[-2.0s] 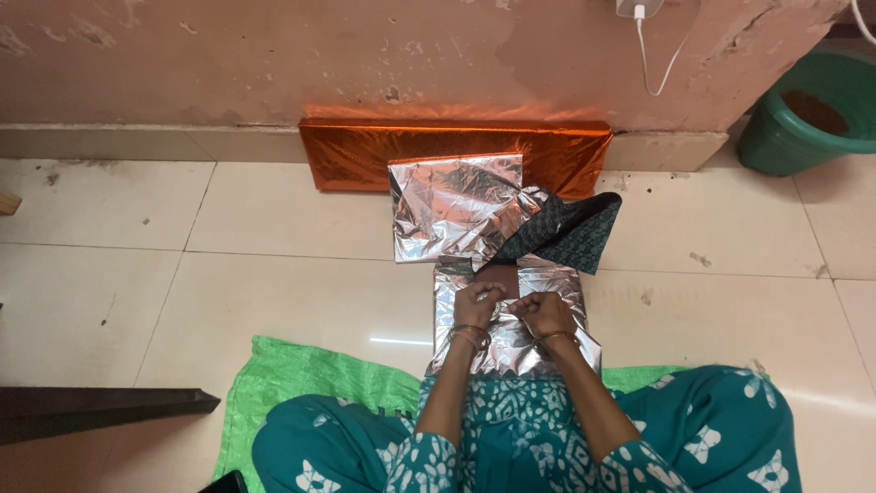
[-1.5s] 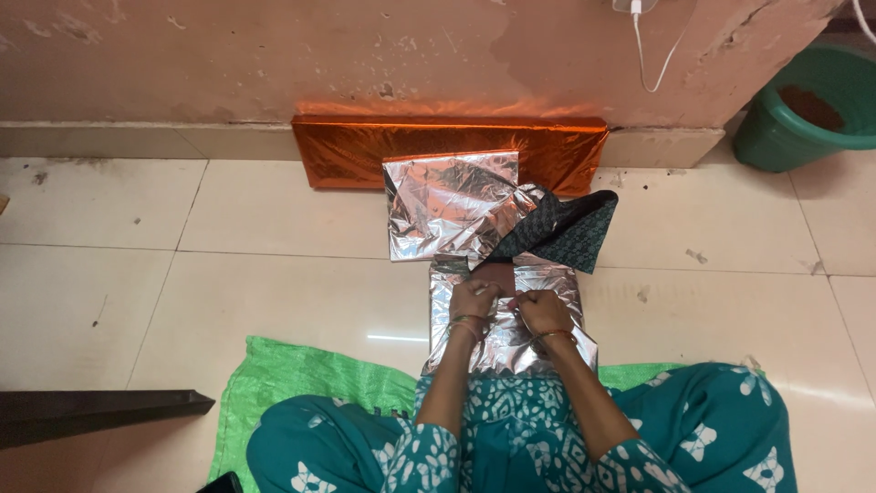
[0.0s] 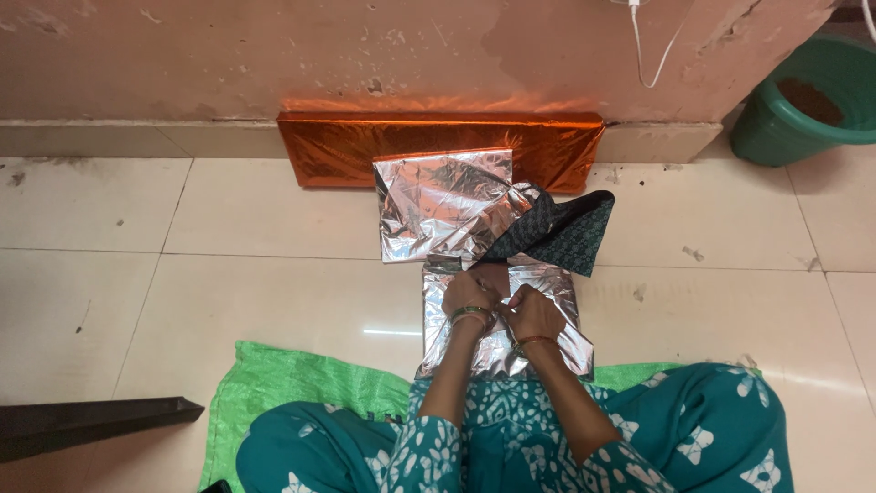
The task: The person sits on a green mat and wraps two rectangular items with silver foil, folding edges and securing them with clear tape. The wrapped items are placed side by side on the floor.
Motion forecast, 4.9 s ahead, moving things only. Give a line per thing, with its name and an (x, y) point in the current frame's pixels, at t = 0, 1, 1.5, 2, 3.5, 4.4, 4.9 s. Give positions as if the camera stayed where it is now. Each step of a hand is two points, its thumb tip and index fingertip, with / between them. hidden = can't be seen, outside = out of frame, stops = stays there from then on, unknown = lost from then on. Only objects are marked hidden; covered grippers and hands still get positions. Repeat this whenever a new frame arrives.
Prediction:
silver foil wrapping sheet with dark green patterned reverse: (504, 292) (503, 292) (505, 298) (503, 296) (503, 264) (492, 265) (487, 261)
left hand: (492, 291)/(485, 287) (488, 334)/(463, 300) (453, 362)/(437, 338) (444, 349)/(414, 334) (413, 212)/(407, 224) (425, 257)/(436, 239) (415, 250)/(405, 238)
right hand: (499, 309)/(515, 310) (511, 300)/(519, 297) (581, 336)/(588, 325) (577, 344)/(584, 339) (559, 189)/(573, 194) (457, 212)/(470, 208) (464, 216)/(468, 217)

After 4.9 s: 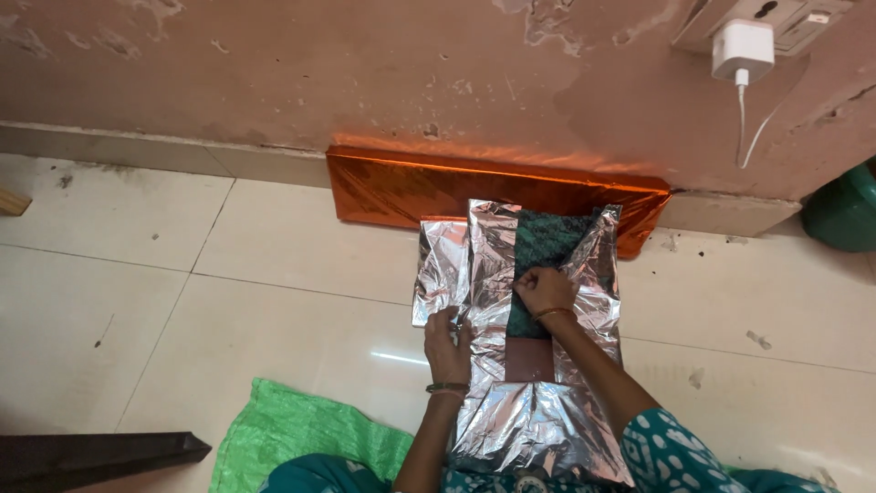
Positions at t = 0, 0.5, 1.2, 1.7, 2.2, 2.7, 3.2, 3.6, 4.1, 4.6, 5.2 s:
silver foil wrapping sheet with dark green patterned reverse: (541, 342) (540, 331) (536, 331) (547, 347) (549, 350) (547, 352) (557, 383) (563, 423) (558, 432) (552, 439) (554, 439)
left hand: (464, 321)/(456, 307) (464, 309)/(453, 310) (464, 312)/(464, 295) (514, 332)/(513, 312) (475, 316)/(462, 304) (479, 341)/(462, 323) (457, 325)/(457, 330) (455, 375)/(479, 379) (467, 434)/(465, 414) (467, 460)/(449, 411) (456, 447)/(456, 413)
right hand: (517, 285)/(521, 285) (468, 299)/(461, 291) (502, 261)/(488, 243) (598, 297)/(636, 270) (595, 309)/(626, 298) (588, 327)/(610, 319) (631, 342)/(629, 339) (654, 413)/(653, 399) (665, 457)/(637, 450) (650, 481)/(649, 457) (653, 460)/(664, 453)

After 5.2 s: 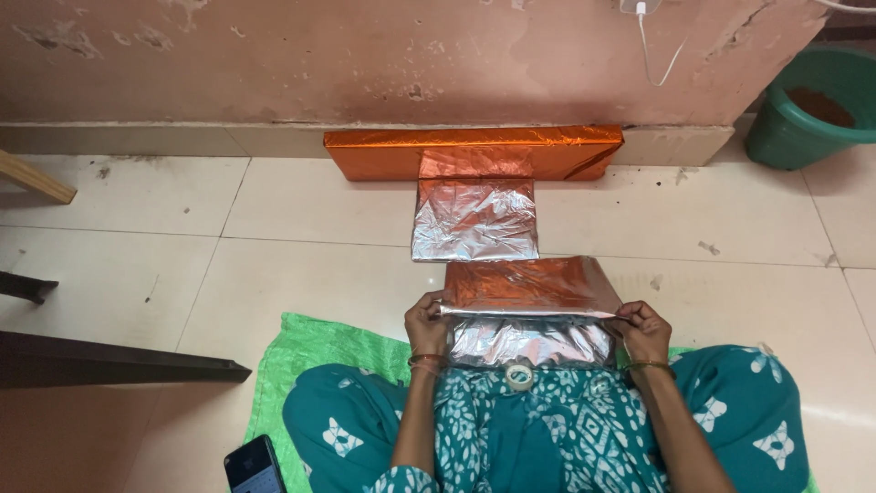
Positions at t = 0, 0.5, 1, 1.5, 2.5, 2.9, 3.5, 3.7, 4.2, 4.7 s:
left hand: (449, 320)/(447, 294) (454, 318)/(456, 314) (465, 326)/(454, 313) (460, 320)/(455, 321) (453, 332)/(442, 318) (455, 330)/(442, 321) (449, 337)/(452, 301) (471, 330)/(448, 300) (462, 323)/(483, 285) (489, 345)/(516, 324)
right hand: (612, 322)/(619, 313) (618, 315)/(619, 318) (609, 336)/(629, 326) (618, 333)/(632, 330) (614, 338)/(633, 328) (617, 340)/(626, 331) (597, 365)/(592, 331) (590, 371)/(591, 333) (592, 362)/(592, 331) (599, 353)/(592, 334)

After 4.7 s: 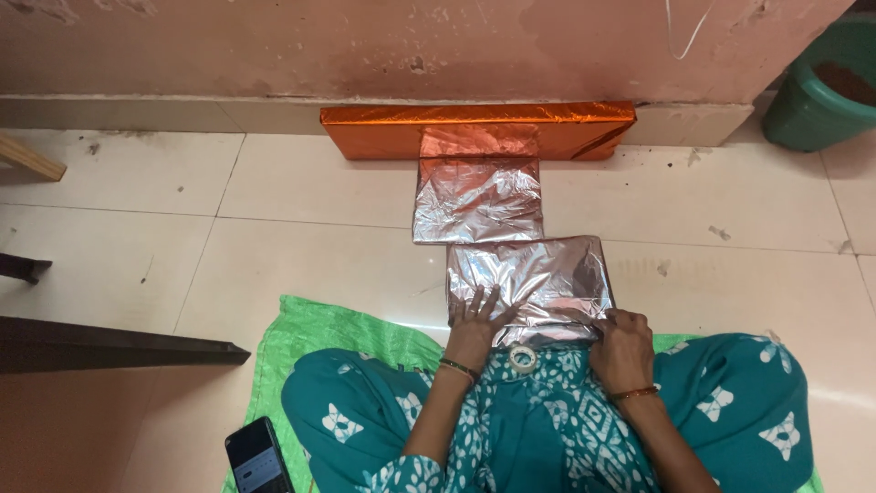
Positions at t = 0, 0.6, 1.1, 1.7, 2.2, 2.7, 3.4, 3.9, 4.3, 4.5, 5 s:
left hand: (487, 329)/(516, 308) (489, 322)/(501, 316) (487, 324)/(500, 329) (507, 322)/(513, 310) (519, 323)/(514, 315) (520, 326)/(527, 309) (510, 340)/(546, 316) (534, 321)/(537, 317) (532, 317)/(532, 318) stops
right hand: (600, 338)/(593, 319) (527, 335)/(518, 317) (515, 328)/(520, 323) (657, 293)/(648, 265) (564, 323)/(575, 313) (570, 322)/(573, 318) (611, 312)/(601, 315) (554, 319)/(549, 322) (550, 320)/(545, 337) (555, 320)/(550, 323) (545, 327)/(544, 320)

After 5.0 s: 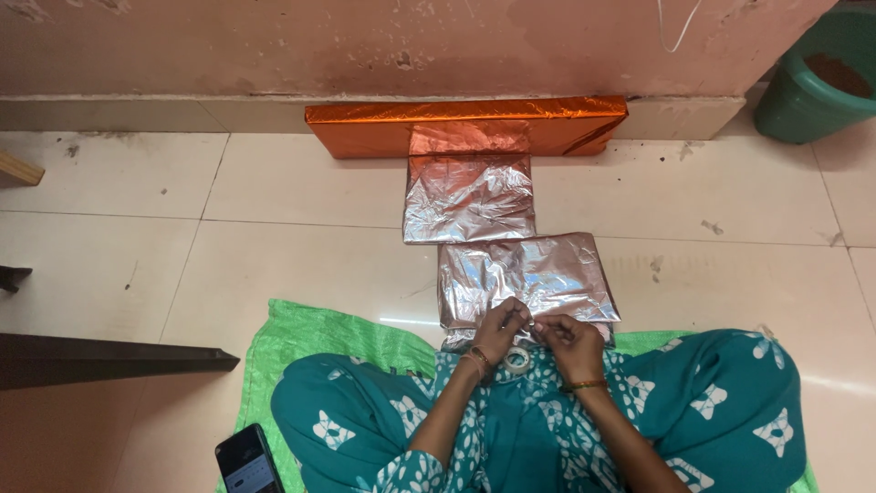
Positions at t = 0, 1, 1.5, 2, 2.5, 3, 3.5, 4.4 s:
left hand: (527, 312)/(529, 316) (518, 337)/(550, 318) (518, 340)/(550, 319) (521, 337)/(551, 318) (520, 340)/(549, 323) (518, 324)/(525, 304) (518, 328)/(532, 308) (519, 327)/(534, 316)
right hand: (540, 326)/(539, 319) (584, 330)/(588, 328) (581, 354)/(582, 328) (579, 363)/(585, 330) (575, 354)/(582, 325) (561, 362)/(563, 315) (562, 369)/(577, 323) (598, 325)/(601, 305)

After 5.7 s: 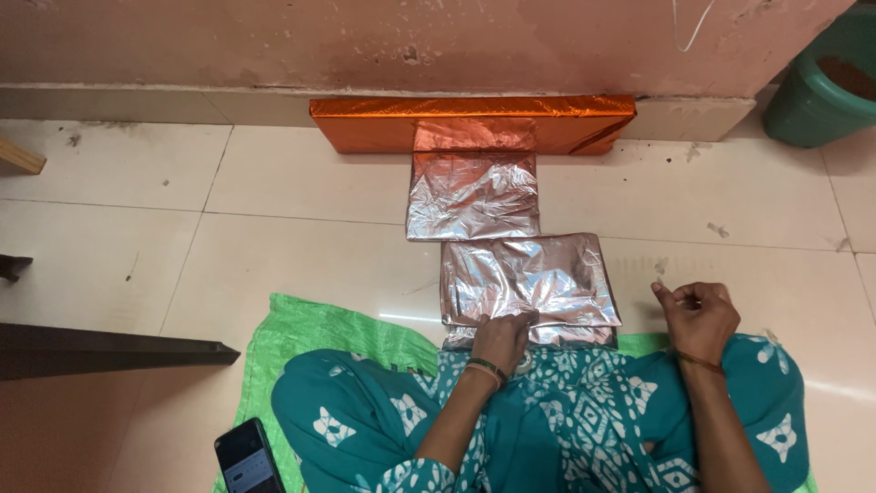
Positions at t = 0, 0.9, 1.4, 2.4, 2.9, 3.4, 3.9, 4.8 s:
left hand: (526, 328)/(535, 316) (524, 324)/(534, 313) (527, 321)/(534, 314) (529, 324)/(537, 315) (539, 317)/(538, 315) (582, 329)/(550, 313) (575, 330)/(552, 314) (555, 318)/(551, 310)
right hand: (657, 289)/(678, 299) (656, 290)/(659, 286) (627, 294)/(627, 276) (603, 323)/(598, 314) (612, 342)/(606, 335) (614, 327)/(613, 321) (640, 315)/(641, 309) (530, 329)/(543, 324)

